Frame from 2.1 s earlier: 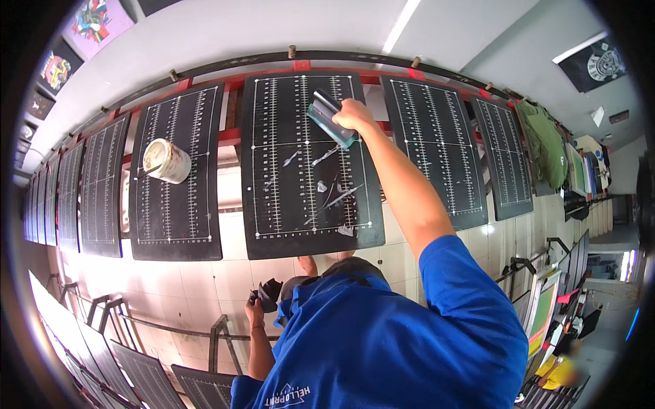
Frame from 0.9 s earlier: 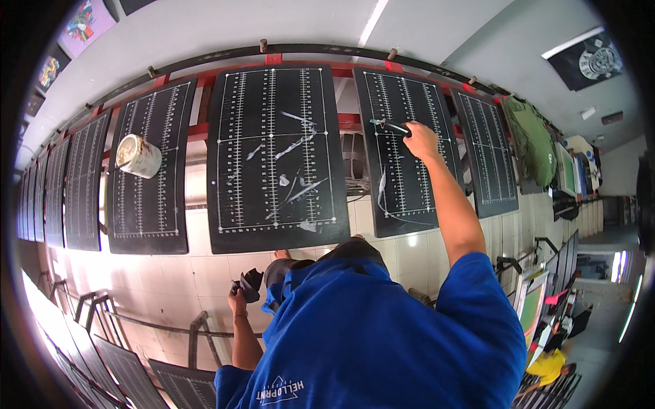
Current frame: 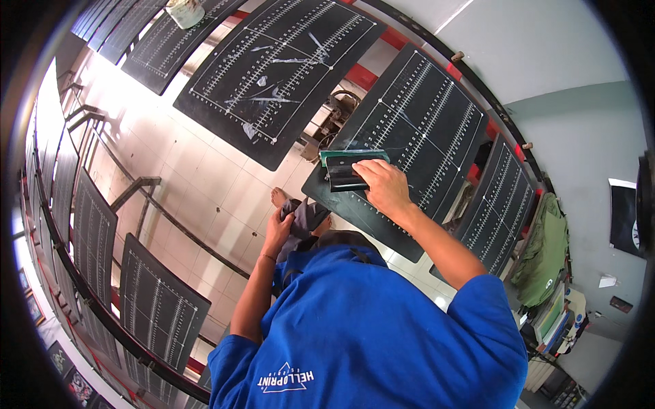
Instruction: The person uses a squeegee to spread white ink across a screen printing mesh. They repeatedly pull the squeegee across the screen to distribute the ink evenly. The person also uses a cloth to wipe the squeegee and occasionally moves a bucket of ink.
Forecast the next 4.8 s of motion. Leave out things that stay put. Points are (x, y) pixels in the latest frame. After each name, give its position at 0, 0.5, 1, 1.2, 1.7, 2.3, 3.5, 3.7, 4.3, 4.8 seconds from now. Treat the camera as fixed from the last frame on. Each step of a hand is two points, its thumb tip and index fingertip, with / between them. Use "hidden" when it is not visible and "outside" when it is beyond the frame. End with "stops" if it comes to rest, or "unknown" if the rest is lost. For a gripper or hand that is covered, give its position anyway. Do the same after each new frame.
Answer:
black squeegee with green blade: (351, 170) (388, 217) (429, 163) (395, 114) (273, 30) (359, 69) (400, 165) (383, 163) (354, 152) (430, 140)
dark gray cloth: (304, 217) (313, 221) (257, 217) (242, 213) (220, 226) (220, 209) (214, 200) (214, 225) (208, 207) (206, 195)
left hand: (292, 214)/(291, 209) (302, 219)/(301, 215) (245, 219)/(248, 216) (230, 216)/(233, 213) (209, 227)/(211, 227) (212, 207)/(213, 207) (204, 195)/(206, 195) (205, 221)/(206, 220) (198, 203)/(198, 203) (198, 189)/(199, 189)
right hand: (368, 183)/(357, 167) (412, 221)/(397, 211) (443, 169)/(435, 162) (411, 120)/(402, 115) (285, 40)/(281, 26) (374, 85)/(378, 72) (397, 185)/(404, 169) (394, 185)/(396, 175) (354, 175)/(361, 154) (434, 160)/(439, 144)

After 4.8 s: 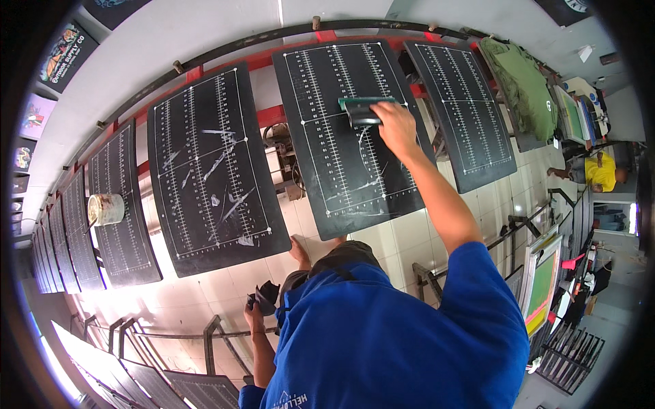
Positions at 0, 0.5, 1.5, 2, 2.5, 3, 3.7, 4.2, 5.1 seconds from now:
black squeegee with green blade: (365, 110) (387, 201) (387, 180) (340, 188) (347, 152) (189, 191) (175, 189) (197, 171) (357, 244)
dark gray cloth: (264, 298) (264, 292) (218, 278) (220, 276) (220, 284) (231, 298) (226, 300) (229, 297) (220, 282)
left hand: (255, 301)/(255, 299) (255, 294)/(255, 293) (209, 277)/(211, 273) (211, 275)/(214, 273) (210, 283)/(212, 281) (223, 300)/(225, 298) (219, 305)/(221, 302) (221, 299)/(222, 296) (211, 281)/(213, 278)
right hand: (383, 121)/(375, 106) (409, 214)/(398, 197) (390, 202)/(399, 189) (346, 193)/(353, 186) (357, 166)/(356, 162) (193, 194)/(203, 189) (173, 189)/(188, 181) (194, 184)/(198, 178) (379, 258)/(365, 242)

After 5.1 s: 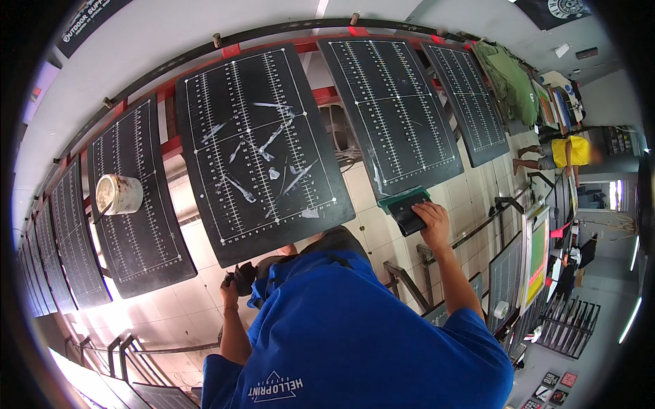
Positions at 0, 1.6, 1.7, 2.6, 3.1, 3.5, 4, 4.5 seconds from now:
black squeegee with green blade: (406, 211) (403, 129) (396, 128) (314, 198) (395, 199) (396, 143) (369, 110) (417, 155)
dark gray cloth: (243, 278) (273, 291) (273, 290) (253, 295) (246, 279) (256, 282) (291, 299) (294, 287)
left hand: (233, 278)/(232, 275) (264, 294)/(262, 291) (264, 294)/(261, 291) (244, 299)/(243, 296) (236, 279)/(236, 278) (246, 283)/(245, 281) (284, 301)/(280, 301) (286, 294)/(282, 290)
right hand: (425, 221)/(415, 207) (418, 130)/(408, 125) (410, 128)/(400, 123) (335, 203)/(329, 191) (411, 210)/(405, 197) (411, 159)/(406, 143) (391, 115)/(382, 107) (433, 155)/(427, 148)

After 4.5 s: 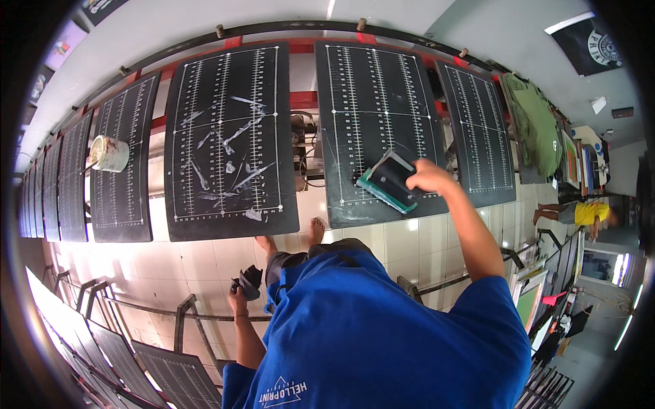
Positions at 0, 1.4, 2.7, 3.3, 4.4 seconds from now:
black squeegee with green blade: (391, 182) (250, 70) (403, 144) (400, 60) (414, 186)
dark gray cloth: (249, 283) (204, 278) (256, 294) (262, 300) (233, 264)
left hand: (238, 287)/(237, 282) (195, 281)/(196, 279) (247, 293)/(246, 292) (255, 305)/(252, 300) (224, 261)/(224, 259)
right hand: (409, 185)/(406, 176) (256, 76)/(255, 69) (417, 155)/(413, 143) (415, 67)/(409, 58) (411, 207)/(420, 197)

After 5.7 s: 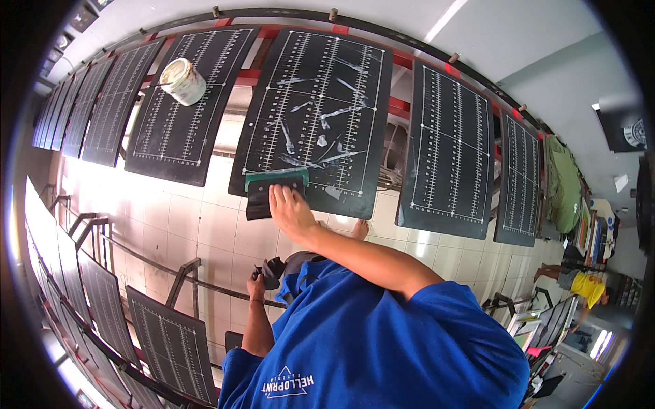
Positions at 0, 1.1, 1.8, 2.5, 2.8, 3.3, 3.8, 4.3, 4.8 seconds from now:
black squeegee with green blade: (273, 192) (420, 134) (436, 224) (487, 178) (436, 171) (403, 175) (453, 215) (500, 220) (497, 215)
dark gray cloth: (270, 273) (312, 265) (380, 253) (394, 246) (391, 255) (375, 268) (386, 254) (393, 249) (408, 229)
left hand: (258, 274)/(259, 271) (306, 270)/(304, 268) (374, 260)/(370, 257) (384, 253)/(384, 251) (380, 263)/(381, 258) (368, 276)/(368, 273) (378, 261)/(377, 257) (389, 254)/(385, 250) (409, 224)/(401, 222)
right hand: (277, 203)/(270, 186) (432, 146)/(429, 135) (448, 221)/(438, 221) (498, 183)/(489, 176) (452, 176)/(441, 167) (420, 168)/(407, 166) (466, 209)/(457, 212) (511, 218)/(504, 216) (507, 217)/(504, 209)

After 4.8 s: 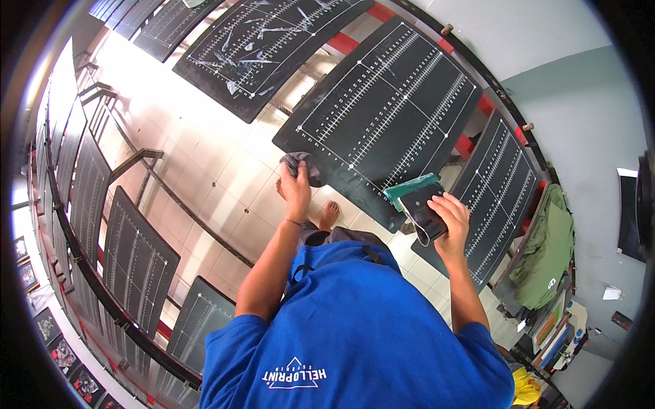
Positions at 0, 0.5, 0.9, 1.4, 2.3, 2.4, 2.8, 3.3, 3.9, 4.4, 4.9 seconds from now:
black squeegee with green blade: (419, 206) (436, 213) (466, 221) (460, 178) (449, 65) (433, 43) (378, 75) (430, 111) (433, 145) (320, 164) (403, 237)
dark gray cloth: (302, 169) (388, 237) (362, 220) (306, 107) (355, 58) (338, 72) (247, 186) (244, 242) (213, 176) (211, 144) (203, 143)
left hand: (303, 161)/(299, 158) (392, 236)/(389, 231) (360, 223)/(357, 210) (306, 100)/(305, 96) (361, 49)/(357, 45) (335, 72)/(334, 67) (243, 177)/(243, 178) (238, 232)/(239, 231) (215, 165)/(215, 163) (215, 138)/(215, 135) (208, 131)/(211, 130)
right hand: (433, 218)/(432, 202) (447, 224)/(450, 209) (467, 234)/(477, 221) (457, 203)/(466, 187) (454, 87)/(461, 79) (438, 57)/(441, 48) (381, 84)/(377, 76) (449, 133)/(443, 120) (435, 167)/(441, 149) (316, 191)/(334, 177) (392, 247)/(401, 240)

